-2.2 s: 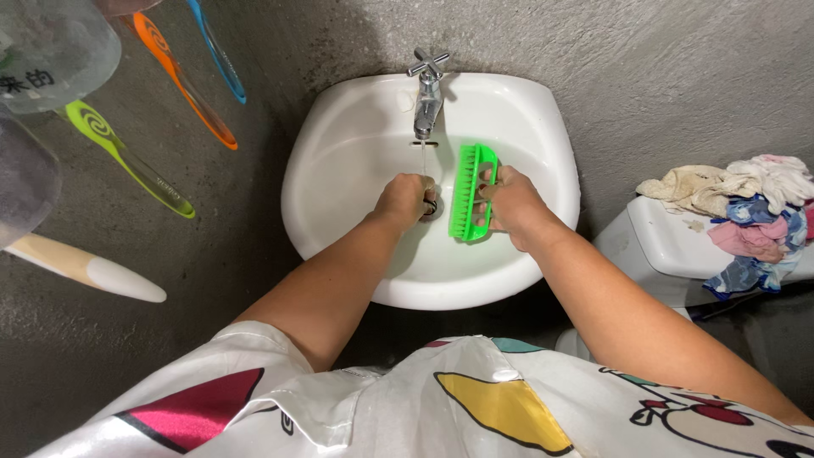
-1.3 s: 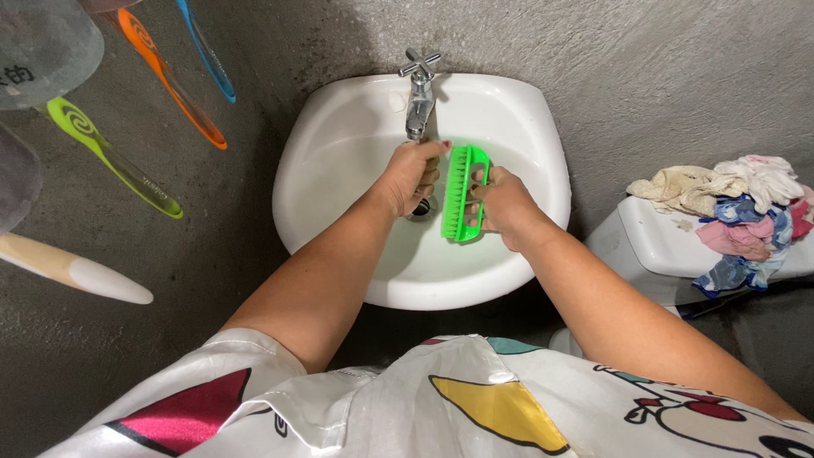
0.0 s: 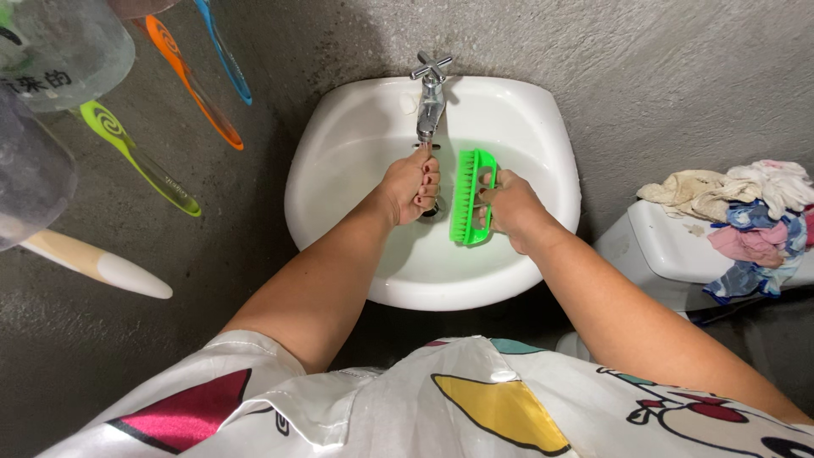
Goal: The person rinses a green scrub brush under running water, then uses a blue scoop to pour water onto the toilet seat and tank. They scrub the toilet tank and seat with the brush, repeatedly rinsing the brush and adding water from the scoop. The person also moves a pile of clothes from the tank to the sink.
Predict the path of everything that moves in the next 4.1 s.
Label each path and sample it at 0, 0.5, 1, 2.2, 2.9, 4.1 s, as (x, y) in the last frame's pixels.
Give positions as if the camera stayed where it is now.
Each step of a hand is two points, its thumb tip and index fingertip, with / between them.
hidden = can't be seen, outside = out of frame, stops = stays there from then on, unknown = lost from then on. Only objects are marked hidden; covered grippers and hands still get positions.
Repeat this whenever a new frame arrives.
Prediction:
left hand: (426, 141)/(424, 169) (443, 170)/(449, 157) (414, 133)/(410, 174) (428, 196)/(423, 196) (431, 208)/(435, 203) (439, 261)/(423, 264)

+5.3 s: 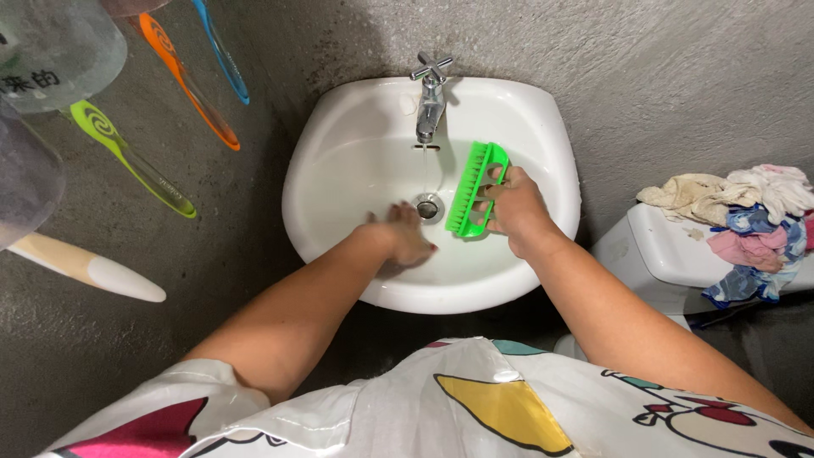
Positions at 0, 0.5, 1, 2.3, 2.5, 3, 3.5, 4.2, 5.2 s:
green scrub brush: (477, 190) (478, 190) (476, 190) (475, 191) (475, 191) (482, 179) (419, 204) (421, 224) (417, 218)
left hand: (432, 246)/(411, 206) (420, 210)/(425, 209) (434, 191)/(435, 192) (410, 210)/(435, 172) (382, 231)/(373, 188) (443, 213)/(440, 215) (402, 153)/(420, 179) (403, 178)/(401, 184) (731, 341)/(719, 251)
right hand: (487, 188)/(483, 176) (489, 189)/(483, 175) (487, 189)/(485, 176) (485, 189)/(483, 178) (488, 190)/(481, 175) (488, 186)/(489, 174) (438, 156)/(426, 168) (425, 200)/(425, 203) (659, 312)/(713, 265)

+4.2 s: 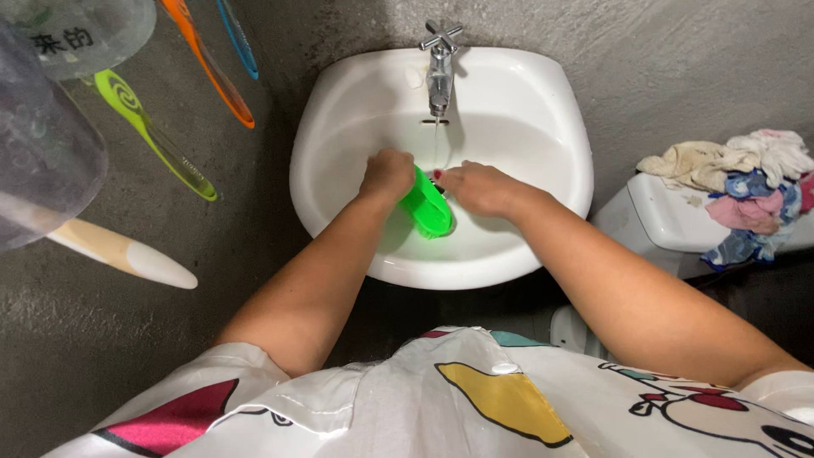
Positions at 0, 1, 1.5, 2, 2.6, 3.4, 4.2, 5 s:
blue plastic water scoop: hidden (721, 388) (721, 388) (721, 388) (721, 388) (721, 388) outside outside
left hand: (406, 156)/(403, 164) (748, 300)/(735, 214) outside outside (783, 403)/outside (700, 389)/(745, 360) outside outside
right hand: (434, 178)/(431, 181) (672, 277)/(724, 228) outside outside (780, 403)/outside (686, 404)/(688, 386) outside outside

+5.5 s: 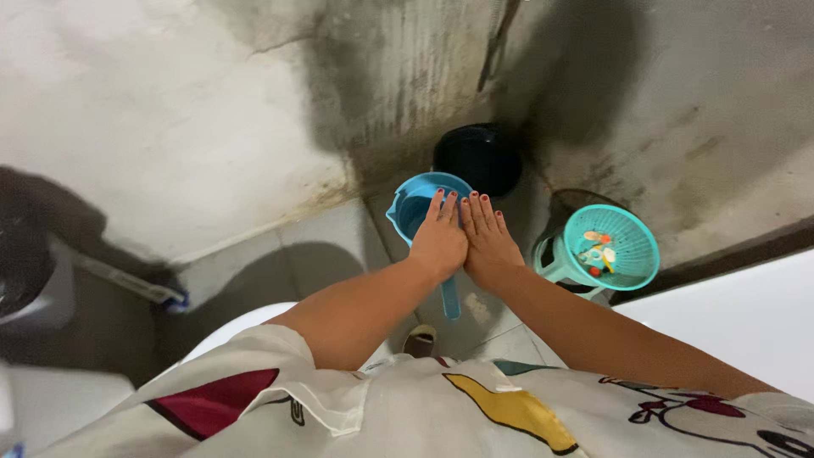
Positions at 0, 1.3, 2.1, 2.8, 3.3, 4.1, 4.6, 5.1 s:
blue plastic water scoop: (430, 211) (470, 120) (509, 127) (495, 156) (466, 174) (470, 138) (411, 142) (341, 226)
left hand: (454, 246)/(449, 231) (511, 129)/(495, 128) (508, 107)/(492, 80) (461, 147)/(445, 129) (448, 169)/(432, 153) (461, 125)/(439, 106) (428, 136)/(397, 122) (374, 246)/(336, 256)
right hand: (465, 247)/(468, 201) (496, 167)/(512, 130) (513, 141)/(526, 143) (495, 173)/(498, 171) (472, 180)/(478, 181) (494, 135)/(493, 153) (446, 129)/(457, 146) (376, 205)/(394, 215)

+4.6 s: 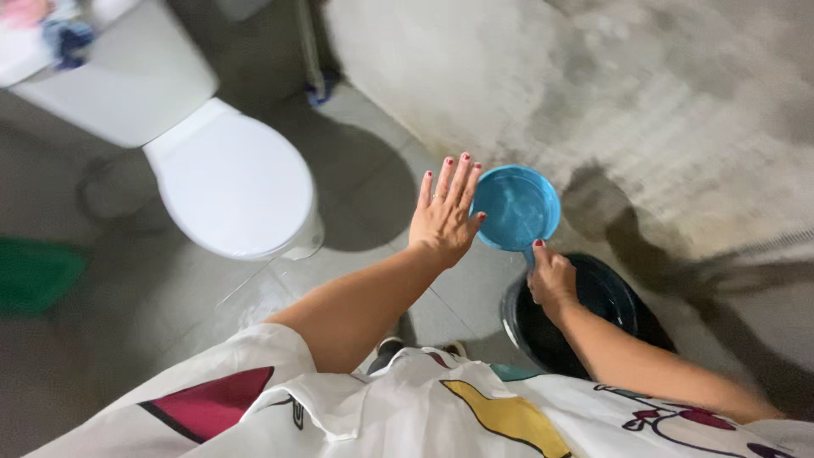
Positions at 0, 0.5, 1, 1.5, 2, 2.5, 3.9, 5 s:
blue plastic water scoop: (514, 209) (341, 173) (227, 151) (173, 135) (186, 144) (210, 150) (242, 157) (242, 157)
left hand: (482, 214)/(476, 165) (307, 208)/(274, 170) (173, 212)/(124, 186) (107, 183)/(54, 163) (124, 178)/(83, 161) (144, 169)/(112, 151) (121, 159)/(90, 143) (127, 162)/(109, 141)
right hand: (539, 242)/(528, 268) (376, 193)/(383, 221) (266, 163)/(276, 190) (212, 143)/(226, 171) (218, 152)/(228, 171) (238, 160)/(245, 176) (274, 148)/(275, 156) (183, 111)/(184, 120)

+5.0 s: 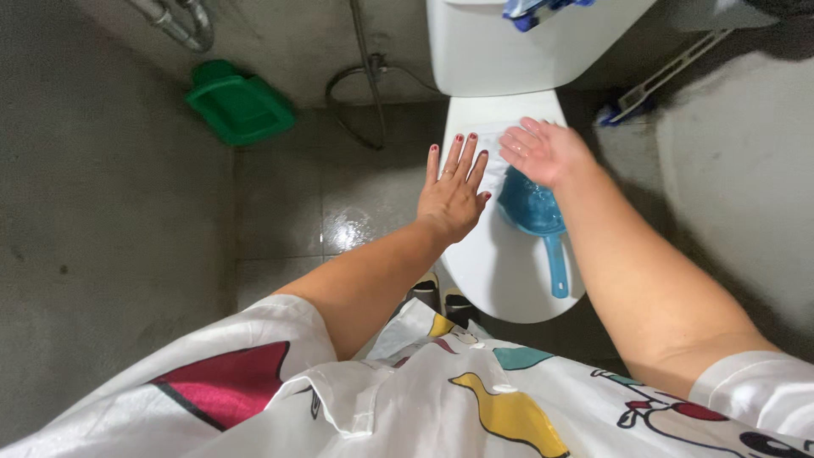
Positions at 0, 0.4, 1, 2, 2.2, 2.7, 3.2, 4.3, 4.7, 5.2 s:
pile of mixed clothes: (541, 11) (541, 11) (541, 11) (541, 11) (541, 11) (541, 11) (541, 11) outside outside outside
left hand: (489, 192)/(485, 149) (485, 195)/(478, 146) (457, 197)/(445, 147) (509, 115)/(494, 33) (530, 82)/outside outside outside outside outside outside
right hand: (545, 122)/(528, 121) (532, 182)/(536, 170) (553, 136)/(554, 121) (581, 126)/(592, 95) (587, 115)/(609, 76) outside outside outside outside outside

